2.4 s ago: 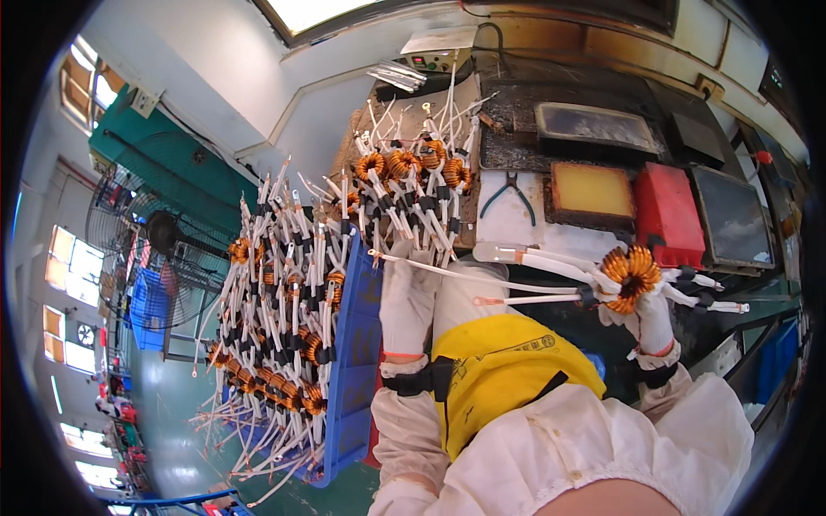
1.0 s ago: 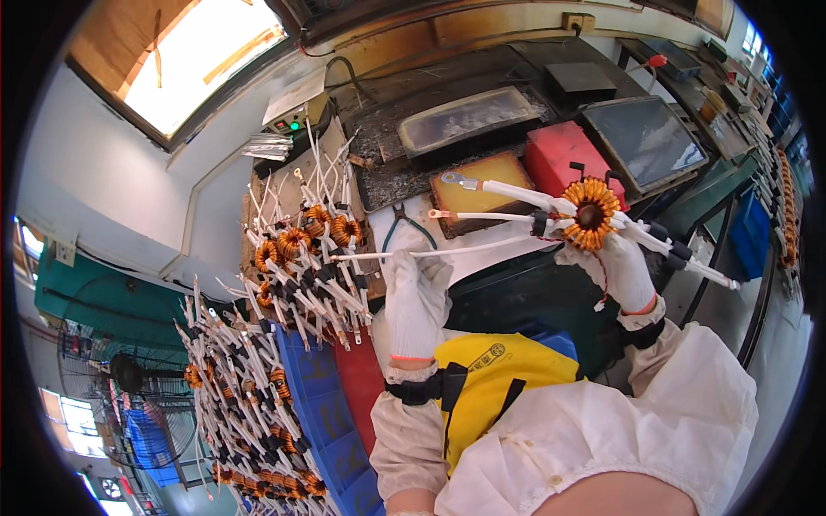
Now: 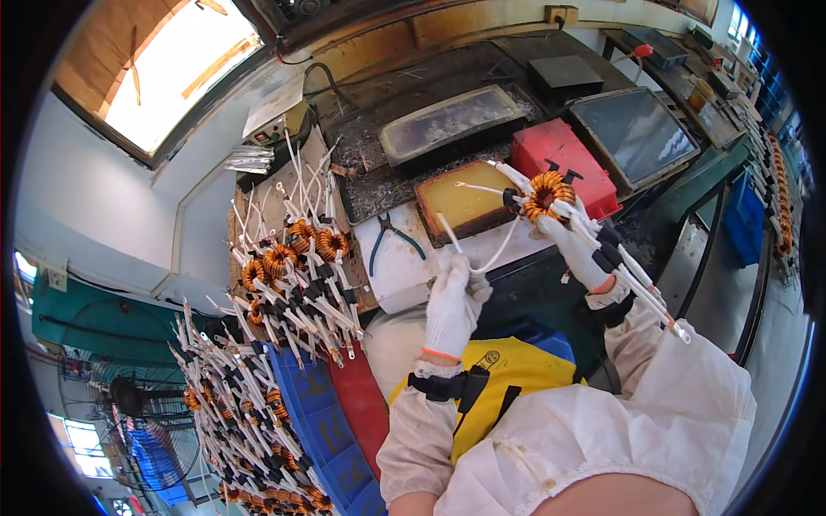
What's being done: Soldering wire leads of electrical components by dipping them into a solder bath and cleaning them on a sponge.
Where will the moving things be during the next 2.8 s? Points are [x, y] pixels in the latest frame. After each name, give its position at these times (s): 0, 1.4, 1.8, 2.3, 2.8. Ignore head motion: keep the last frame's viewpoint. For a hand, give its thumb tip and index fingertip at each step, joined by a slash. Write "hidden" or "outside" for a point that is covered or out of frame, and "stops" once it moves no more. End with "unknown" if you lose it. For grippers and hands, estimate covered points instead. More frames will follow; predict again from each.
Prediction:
copper toroidal coil with white leads: [549, 197] [544, 200] [545, 200] [564, 177] [555, 125]
left hand: [457, 256]/[471, 263] [455, 248]/[468, 255] [455, 251]/[469, 259] [454, 250]/[475, 255] [335, 378]/[345, 375]
right hand: [542, 217]/[544, 200] [536, 225]/[535, 211] [540, 222]/[541, 207] [567, 170]/[556, 167] [567, 109]/[545, 120]

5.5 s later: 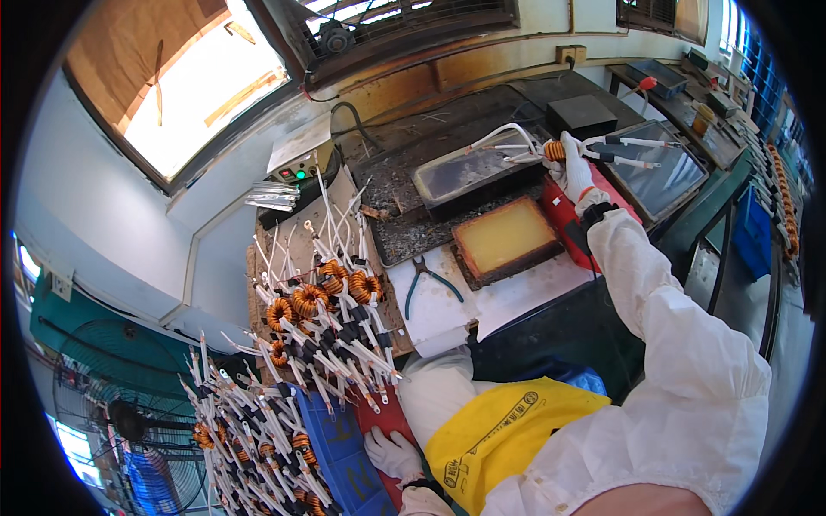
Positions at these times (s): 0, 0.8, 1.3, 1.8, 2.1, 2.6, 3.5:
right hand: [565, 132]/[550, 146] [562, 133]/[547, 148] [561, 133]/[547, 148] [561, 134]/[546, 149] [561, 133]/[546, 149] [557, 137]/[547, 148] [544, 146]/[545, 145]

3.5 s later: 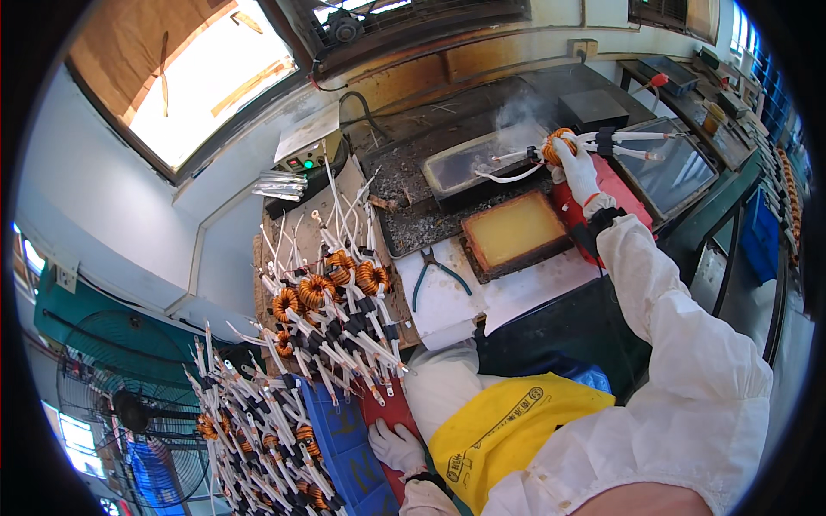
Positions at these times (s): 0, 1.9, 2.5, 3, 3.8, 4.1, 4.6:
copper toroidal coil with white leads: [559, 147] [559, 149] [559, 147] [559, 147] [571, 141] [581, 140] [590, 140]
right hand: [556, 140]/[557, 139] [554, 141]/[554, 143] [554, 140]/[555, 142] [553, 141]/[553, 144] [570, 131]/[571, 136] [578, 130]/[575, 135] [589, 129]/[582, 134]

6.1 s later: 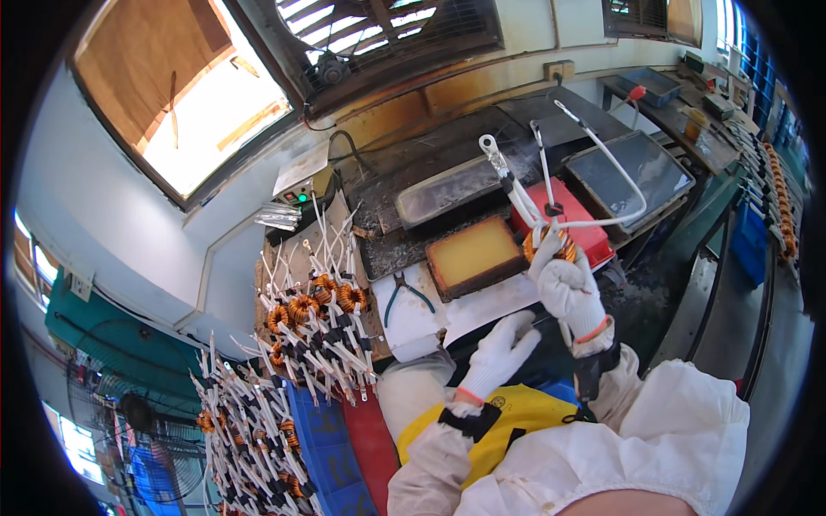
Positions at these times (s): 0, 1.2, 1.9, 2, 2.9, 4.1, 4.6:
copper toroidal coil with white leads: [549, 248] [512, 286] [535, 290] [536, 291] [530, 295] [519, 297] [527, 302]
left hand: [532, 336]/[526, 319] [532, 306]/[530, 305] [537, 316]/[519, 311] [537, 317]/[521, 315] [533, 323]/[521, 333] [529, 326]/[523, 332] [525, 332]/[522, 338]
right hand: [573, 240]/[544, 230] [543, 314]/[548, 308] [553, 291]/[554, 254] [550, 290]/[552, 249] [568, 279]/[566, 252] [624, 264]/[608, 260] [632, 268]/[616, 262]

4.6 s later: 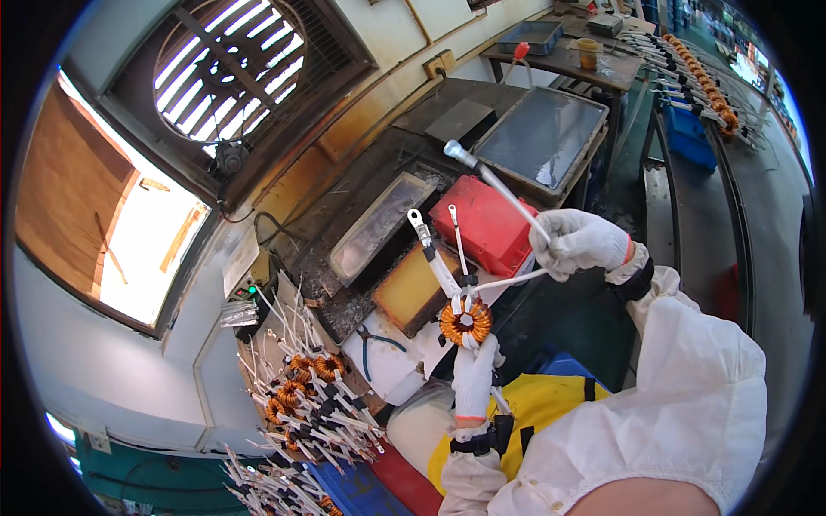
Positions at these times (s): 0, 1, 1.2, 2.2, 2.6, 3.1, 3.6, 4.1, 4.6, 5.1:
copper toroidal coil with white leads: [465, 321] [504, 322] [487, 315] [278, 403] [277, 403] [277, 407] stops
left hand: [491, 336]/[492, 342] [521, 343]/[514, 346] [507, 335]/[505, 333] [291, 404]/[303, 414] [287, 404]/[295, 418] [292, 413]/[290, 423] [322, 440]/[306, 438] [351, 512]/outside [350, 513]/outside outside
right hand: [559, 241]/[542, 241] [515, 188]/[523, 181] [524, 179]/[521, 180] [496, 209]/[494, 208] [497, 211]/[497, 210] [498, 209]/[498, 206] [497, 206]/[496, 200] [499, 197]/[498, 189] [500, 186]/[499, 177] [497, 190]/[495, 180]

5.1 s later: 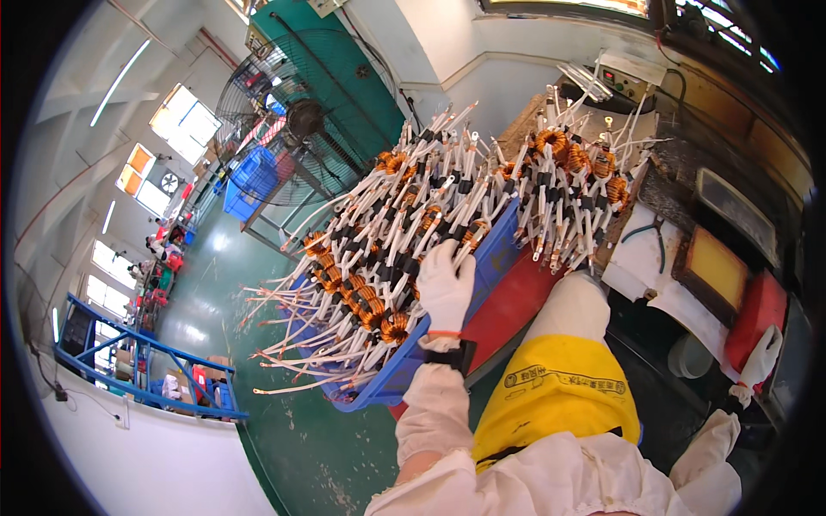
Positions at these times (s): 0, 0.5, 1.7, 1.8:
left hand: [460, 256]/[448, 243] [275, 301]/[257, 233] [260, 222]/[196, 177] [258, 240]/[192, 189]

